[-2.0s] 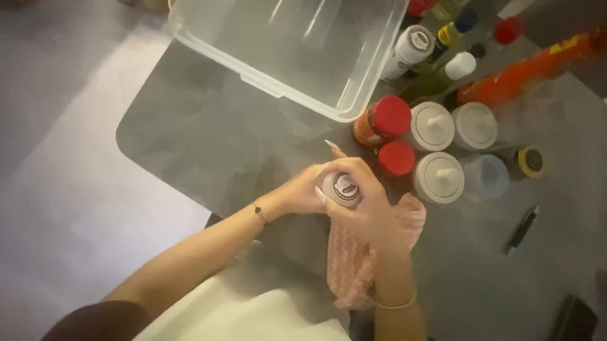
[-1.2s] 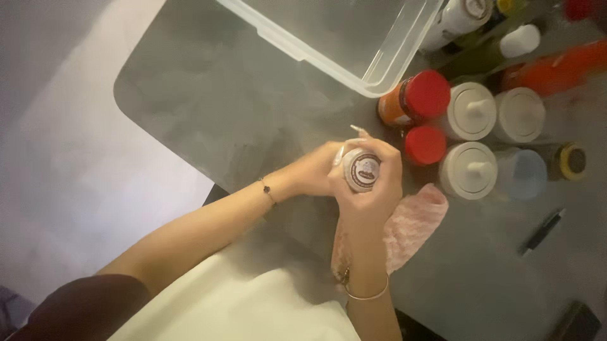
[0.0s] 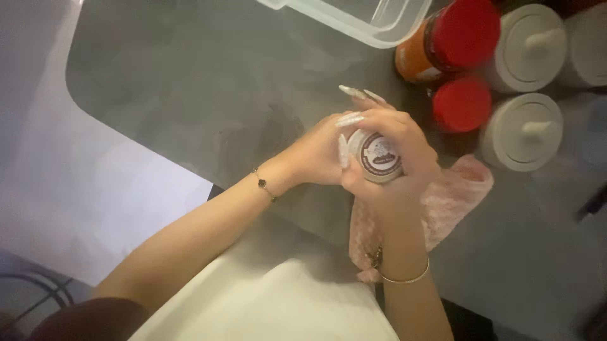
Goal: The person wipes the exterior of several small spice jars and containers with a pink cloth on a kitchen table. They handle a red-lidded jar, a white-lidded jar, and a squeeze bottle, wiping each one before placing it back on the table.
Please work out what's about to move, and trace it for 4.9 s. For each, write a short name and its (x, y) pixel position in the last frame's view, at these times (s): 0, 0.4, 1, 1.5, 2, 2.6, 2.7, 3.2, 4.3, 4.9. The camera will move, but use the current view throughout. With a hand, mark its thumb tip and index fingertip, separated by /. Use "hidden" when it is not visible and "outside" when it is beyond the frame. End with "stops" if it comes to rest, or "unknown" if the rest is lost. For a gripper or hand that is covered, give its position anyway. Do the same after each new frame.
spice shaker with white printed cap: (377, 155) (377, 155) (375, 155) (372, 145) (372, 150) (374, 156) (376, 166) (381, 159) (364, 188) (362, 183)
left hand: (379, 167)/(393, 130) (388, 181)/(397, 133) (380, 173)/(377, 148) (385, 164)/(384, 139) (385, 171)/(383, 144) (380, 172)/(388, 149) (382, 174)/(380, 154) (384, 182)/(399, 146) (372, 182)/(378, 166) (356, 179)/(366, 166)
right hand: (352, 159)/(360, 122) (350, 152)/(389, 118) (347, 180)/(433, 119) (358, 216)/(418, 165) (354, 211)/(420, 155) (340, 186)/(413, 125) (339, 200)/(415, 142) (358, 186)/(393, 126) (344, 212)/(385, 166) (344, 205)/(380, 167)

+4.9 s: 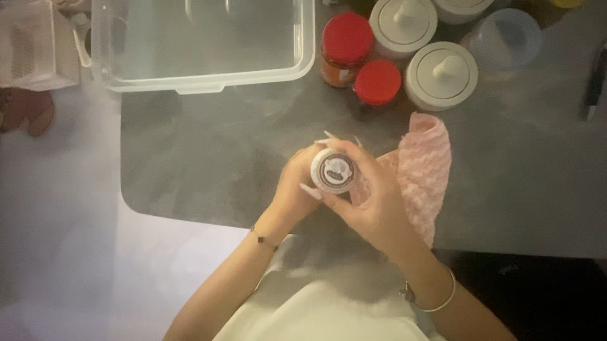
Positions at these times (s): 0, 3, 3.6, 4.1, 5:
spice shaker with white printed cap: (333, 171) (324, 103) stops
glass seasoning jar with white rim: hidden outside (291, 172) (326, 184) (333, 198)
white knobbed jar lid with attached spoon: hidden outside (295, 167) (330, 181) (338, 193)
left hand: (338, 173)/(341, 160) outside (323, 197)/(275, 145) (353, 214)/(313, 150) (350, 229)/(325, 157)

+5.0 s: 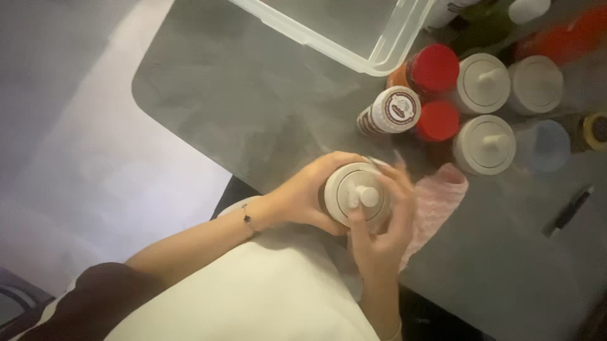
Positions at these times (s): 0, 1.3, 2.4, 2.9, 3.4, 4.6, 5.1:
glass seasoning jar with white rim: (353, 198) (353, 236) (352, 257) (364, 235) (368, 233) (378, 192) (372, 191)
white knobbed jar lid with attached spoon: (361, 196) (369, 236) (374, 259) (386, 236) (395, 235) (384, 225) (390, 221)
left hand: (352, 231)/(366, 159) (336, 266)/(382, 205) (330, 291)/(385, 240) (374, 284)/(397, 209) (364, 278)/(403, 196) (381, 218)/(372, 176) (381, 214)/(370, 165)
right hand: (353, 200)/(376, 176) (365, 218)/(365, 201) (381, 252)/(373, 224) (392, 213)/(379, 194) (394, 222)/(403, 201) (365, 238)/(403, 247) (386, 235)/(408, 228)

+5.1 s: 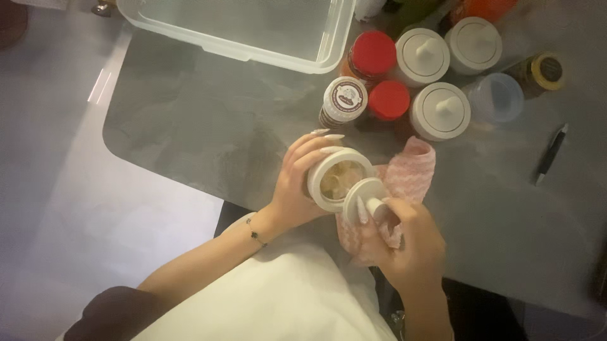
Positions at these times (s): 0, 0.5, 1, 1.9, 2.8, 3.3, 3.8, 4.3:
white knobbed jar lid with attached spoon: (367, 203) (358, 206) (346, 206) (365, 194) (355, 188) (357, 193) (371, 185) (349, 184)
left hand: (354, 198)/(329, 155) (349, 198)/(330, 162) (350, 200)/(332, 168) (354, 200)/(333, 162) (354, 198)/(334, 154) (356, 204)/(341, 161) (357, 205)/(335, 150) (355, 215)/(334, 154)
right hand: (366, 217)/(384, 205) (358, 229)/(371, 198) (349, 226)/(362, 208) (368, 212)/(376, 218) (360, 205)/(370, 209) (364, 204)/(371, 217) (372, 208)/(379, 198) (352, 204)/(359, 188)

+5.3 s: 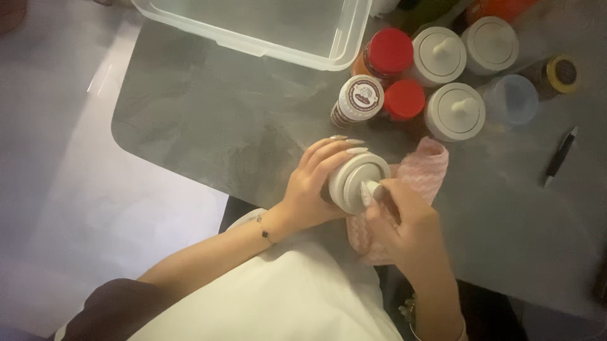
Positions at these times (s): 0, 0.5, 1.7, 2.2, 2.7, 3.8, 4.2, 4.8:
white knobbed jar lid with attached spoon: (366, 186) (373, 185) (380, 194) (379, 191) (380, 182) (382, 195) stops
left hand: (367, 204)/(352, 155) (370, 202)/(363, 155) (367, 222)/(354, 151) stops
right hand: (374, 206)/(376, 203) (377, 201)/(382, 193) (382, 207)/(394, 207) (387, 195)/(383, 206) (385, 199)/(391, 193) (397, 207)/(396, 214) (393, 208)/(393, 202) (395, 207)/(395, 204)

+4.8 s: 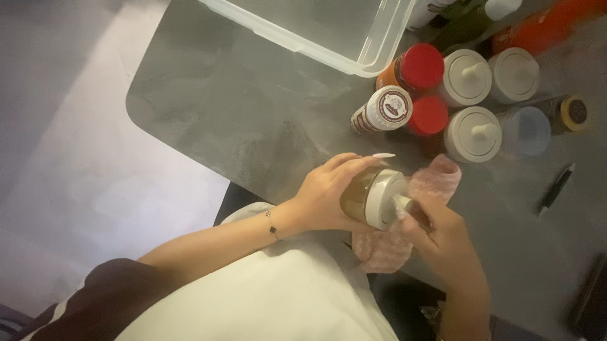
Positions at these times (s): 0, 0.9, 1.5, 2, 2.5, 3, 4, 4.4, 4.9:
white knobbed jar lid with attached spoon: (396, 201) (398, 207) (418, 210) (396, 219) (392, 211) (393, 204) (426, 207) (418, 208) (404, 209)
left hand: (380, 227)/(380, 161) (377, 235)/(382, 165) (379, 236)/(383, 168) (379, 233)/(379, 177) (380, 234)/(381, 175) (381, 228)/(377, 166) (377, 225)/(370, 155) (378, 226)/(372, 159) (383, 225)/(377, 159)
right hand: (406, 218)/(405, 215) (413, 215)/(396, 208) (429, 236)/(434, 221) (406, 241)/(408, 233) (400, 224)/(407, 241) (404, 210)/(402, 236) (440, 219)/(432, 240) (433, 216)/(423, 231) (419, 225)/(400, 223)

